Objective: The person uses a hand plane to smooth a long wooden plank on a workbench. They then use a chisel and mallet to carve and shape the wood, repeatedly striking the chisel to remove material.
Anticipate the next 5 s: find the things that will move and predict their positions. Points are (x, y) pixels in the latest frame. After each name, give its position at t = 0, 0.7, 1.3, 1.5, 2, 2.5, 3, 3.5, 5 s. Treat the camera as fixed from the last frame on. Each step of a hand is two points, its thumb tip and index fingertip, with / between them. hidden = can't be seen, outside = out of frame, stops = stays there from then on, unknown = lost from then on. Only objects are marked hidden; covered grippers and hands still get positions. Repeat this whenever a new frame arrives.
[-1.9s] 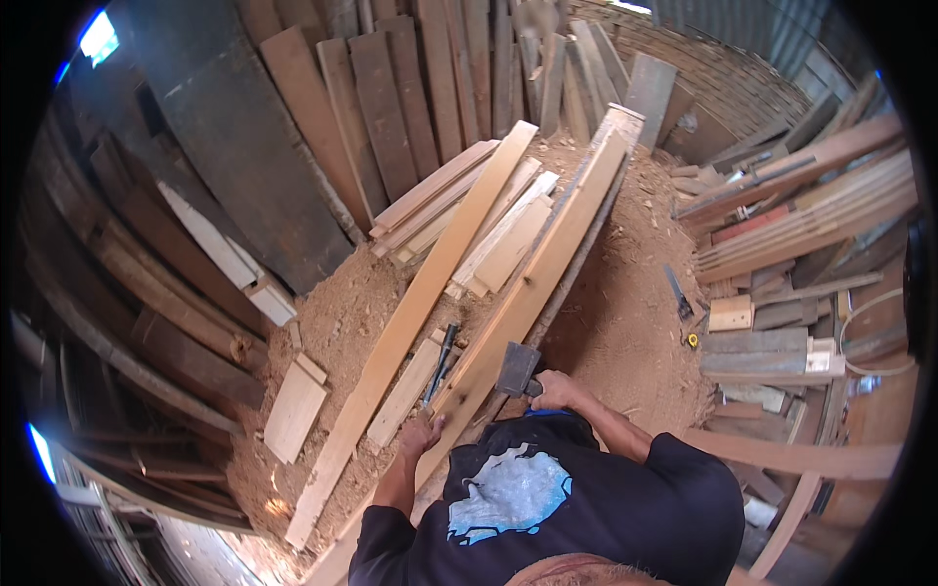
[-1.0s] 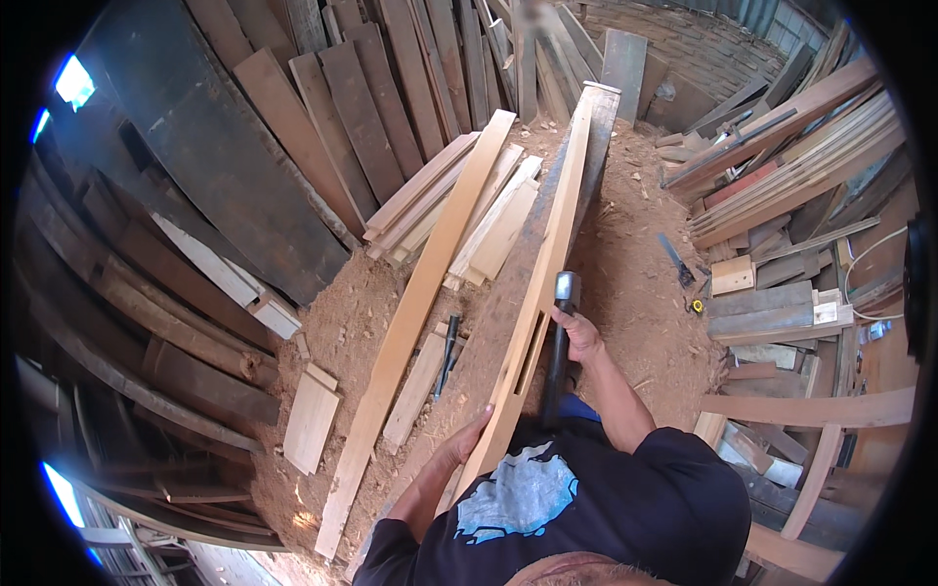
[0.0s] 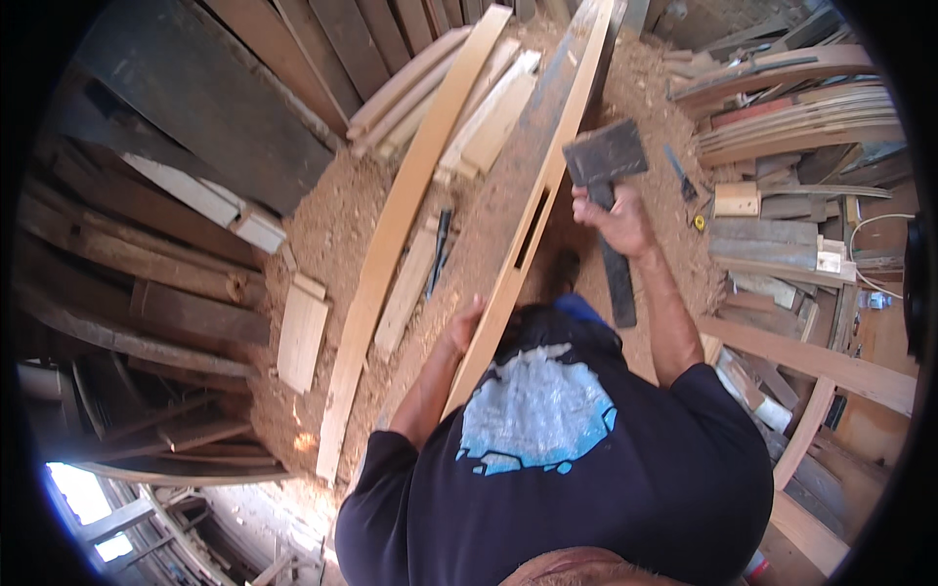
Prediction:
long mortised wooden plank: (525, 246) (525, 252) (530, 236) (524, 243) (521, 235) (518, 234) (472, 265) (453, 299) (468, 285)
black-handled hatchet: (607, 198) (591, 284) (558, 281) (550, 293) (546, 299) (541, 298) (574, 271) (585, 274) (584, 215)
left hand: (476, 291)/(514, 302) (490, 298)/(505, 281) (454, 278)/(485, 276) (461, 281)/(501, 282) (458, 282)/(492, 282) (469, 285)/(496, 289) (446, 305)/(428, 282) (440, 321)/(428, 308) (440, 329)/(436, 302)
right hand: (577, 202)/(582, 198) (553, 292)/(552, 277) (546, 294)/(551, 278) (536, 301)/(535, 283) (534, 316)/(530, 290) (532, 315)/(534, 294) (565, 290)/(566, 275) (576, 288)/(581, 293) (586, 186)/(583, 195)

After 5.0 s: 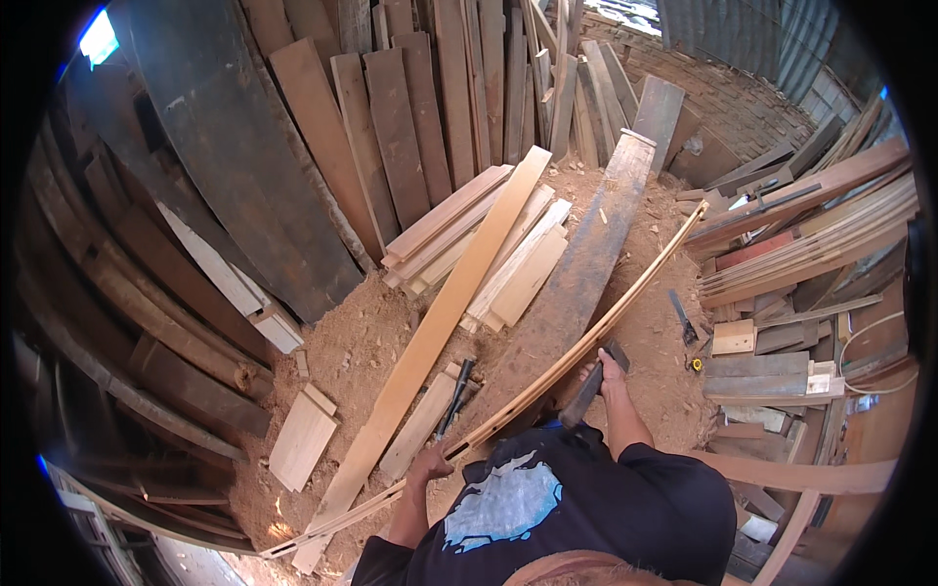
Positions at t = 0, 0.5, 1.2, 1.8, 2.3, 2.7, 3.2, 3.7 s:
long mortised wooden plank: (481, 432) (491, 435) (499, 427) (501, 431) (460, 483) (460, 489) stops
black-handled hatchet: (596, 378) (589, 353) (583, 326) (579, 324) (557, 326) (489, 349) (495, 343) (503, 323)
short tenoned wooden board: (419, 423) (419, 423) (419, 423) (419, 423) (419, 423) (419, 423) (419, 423) (410, 440)
left hand: (448, 467)/(447, 441) (464, 484)/(460, 459) (485, 464)/(479, 451) (498, 455)/(490, 445) (457, 500)/(450, 489) (447, 509)/(438, 506) stops
right hand: (600, 350)/(597, 357) (589, 325)/(587, 329) (577, 303)/(581, 309) (581, 297)/(586, 309) (531, 323)/(537, 326) (478, 363)/(484, 356) (493, 347)/(489, 339) (451, 393)/(434, 389)

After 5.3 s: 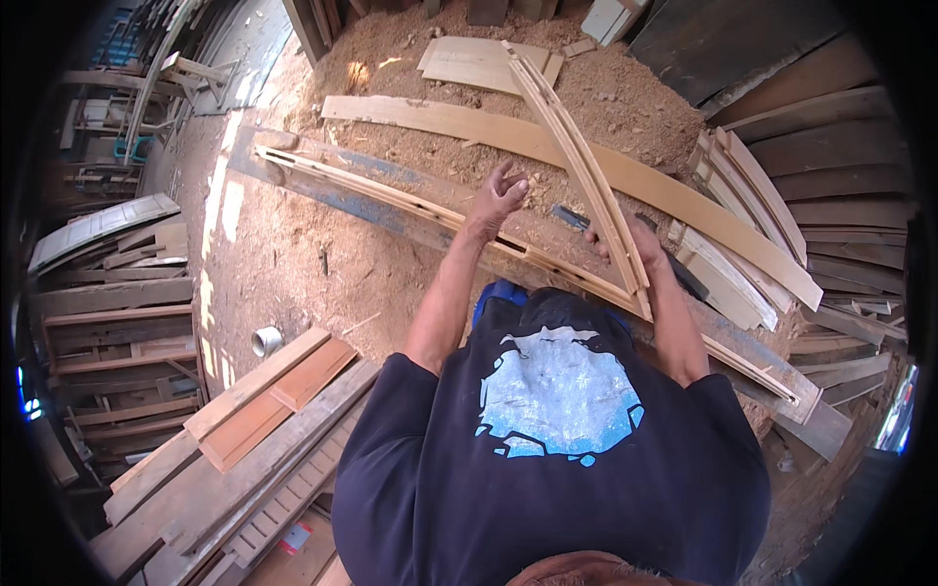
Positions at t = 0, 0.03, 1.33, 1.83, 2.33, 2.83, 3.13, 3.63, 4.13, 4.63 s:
short tenoned wooden board: (586, 173) (587, 173) (496, 179) (489, 174) (499, 155) (499, 157) (504, 170) (513, 199) (512, 215) (529, 208)
left hand: (525, 191)/(511, 164) (527, 185)/(521, 164) (446, 186)/(489, 151) (485, 201)/(514, 166) (508, 199)/(498, 158) (499, 196)/(495, 155) (498, 209)/(500, 170) (493, 241)/(493, 209) (499, 240)/(502, 223) (503, 242)/(505, 225)
right hand: (610, 199)/(589, 213) (610, 205)/(587, 216) (593, 260)/(593, 237) (580, 227)/(579, 211) (531, 178)/(540, 144) (525, 183)/(538, 153) (525, 205)/(540, 171) (527, 255)/(535, 207) (528, 256)/(538, 233) (533, 260)/(540, 235)

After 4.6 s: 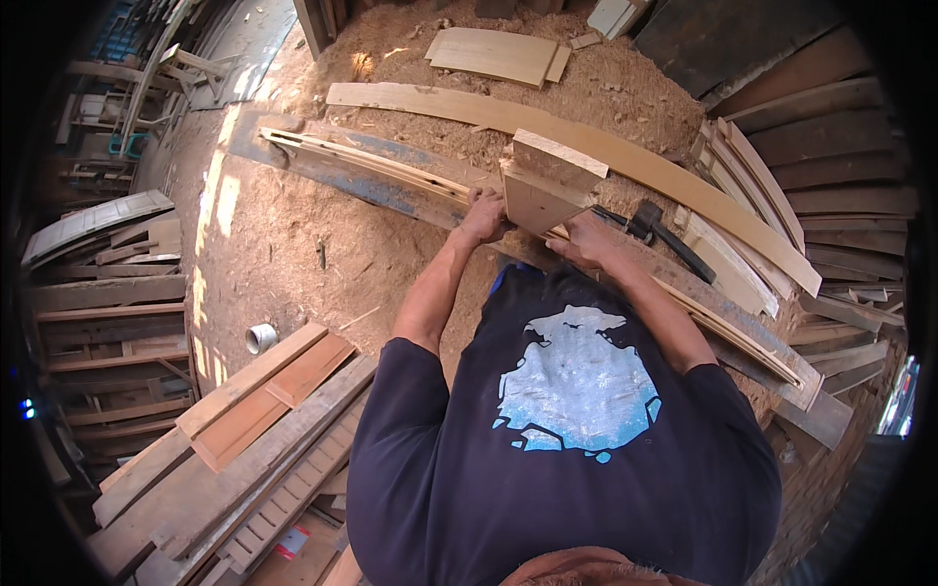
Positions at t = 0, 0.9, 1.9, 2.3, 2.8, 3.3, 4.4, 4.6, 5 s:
long mortised wooden plank: (528, 231) (525, 234) (541, 252) (526, 258) (529, 273) (521, 263) (516, 270) (500, 270) (492, 265)
short tenoned wooden board: (548, 188) (537, 230) (440, 318) (472, 330) (519, 297) (494, 307) (547, 161) (557, 160) (564, 158)
left hand: (515, 229)/(517, 212) (506, 237)/(511, 219) (527, 249)/(503, 244) (525, 258)/(499, 241) (540, 252)/(510, 230) (534, 257)/(507, 238) (509, 278)/(489, 253) (492, 325)/(479, 305) (491, 309)/(481, 288)
right hand: (549, 244)/(555, 219) (534, 250)/(541, 227) (579, 280)/(575, 258) (581, 289)/(577, 258) (585, 288)/(580, 256) (583, 287)/(578, 255) (533, 202)/(539, 173) (545, 191)/(554, 169) (553, 192)/(565, 166)

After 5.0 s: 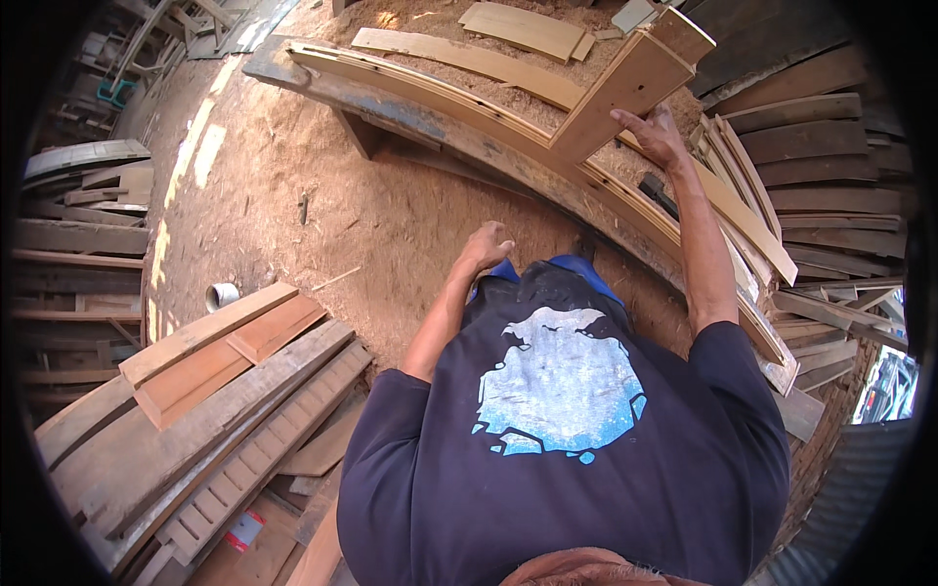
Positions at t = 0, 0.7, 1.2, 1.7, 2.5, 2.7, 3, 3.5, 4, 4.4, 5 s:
short tenoned wooden board: (623, 91) (624, 95) (598, 98) (634, 147) (614, 210) (598, 204) (600, 160) (595, 149) (596, 205) (644, 162) (627, 80)
left hand: (512, 246)/(500, 227) (548, 160)/(550, 121) (539, 166)/(552, 150) (542, 173)/(556, 155) (534, 166)/(559, 162) (531, 164)/(557, 161) (535, 165)/(559, 161) (538, 162)/(561, 159) (543, 172)/(563, 160) (547, 169)/(562, 158) (539, 149)/(546, 138)
right hand: (613, 114)/(619, 102) (610, 116)/(611, 104) (598, 133)/(599, 120) (605, 151)/(621, 134) (555, 159)/(605, 191) (547, 179)/(601, 183) (553, 149)/(607, 168) (554, 139)/(608, 169) (552, 159)/(599, 162) (588, 137)/(623, 139) (609, 96)/(629, 97)

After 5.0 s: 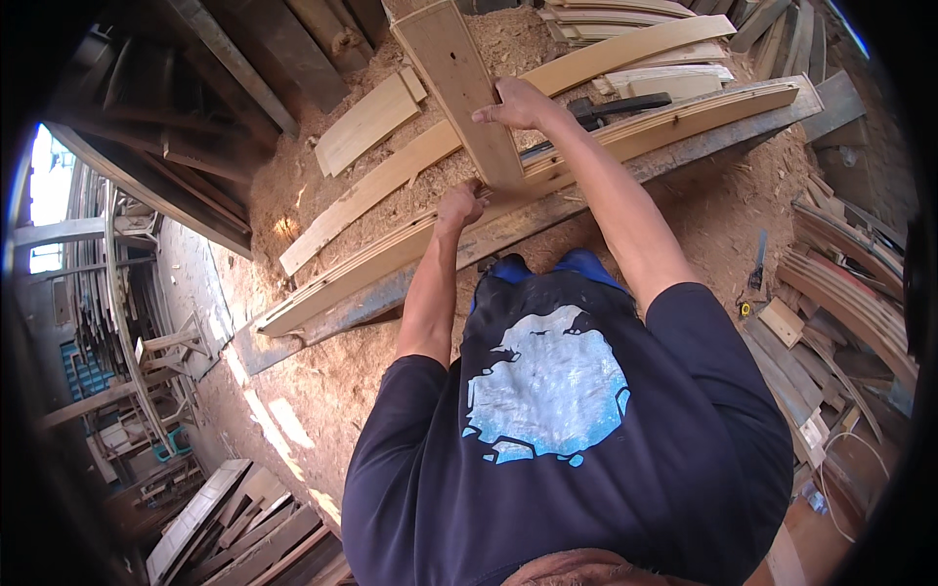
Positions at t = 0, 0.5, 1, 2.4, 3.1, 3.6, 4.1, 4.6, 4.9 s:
long mortised wooden plank: (509, 193) (503, 196) (501, 195) (510, 206) (512, 196) (516, 196) (519, 198) (516, 203) (523, 214)
short tenoned wooden board: (466, 91) (455, 91) (457, 88) (449, 95) (451, 94) (459, 85) (453, 48) (473, 93) (479, 146)
left hand: (485, 203)/(479, 187) (490, 197)/(476, 186) (487, 204)/(476, 182) (493, 210)/(473, 198) (479, 219)/(459, 202) (495, 200)/(476, 186) (507, 210)/(489, 192) (506, 219)/(490, 200) (502, 228)/(500, 217)
right hand: (475, 122)/(484, 97) (463, 118)/(478, 96) (468, 117)/(479, 95) (466, 115)/(467, 102) (459, 104)/(466, 96) (469, 103)/(475, 98) (449, 35)/(460, 35) (479, 97)/(489, 90) (492, 124)/(496, 120)

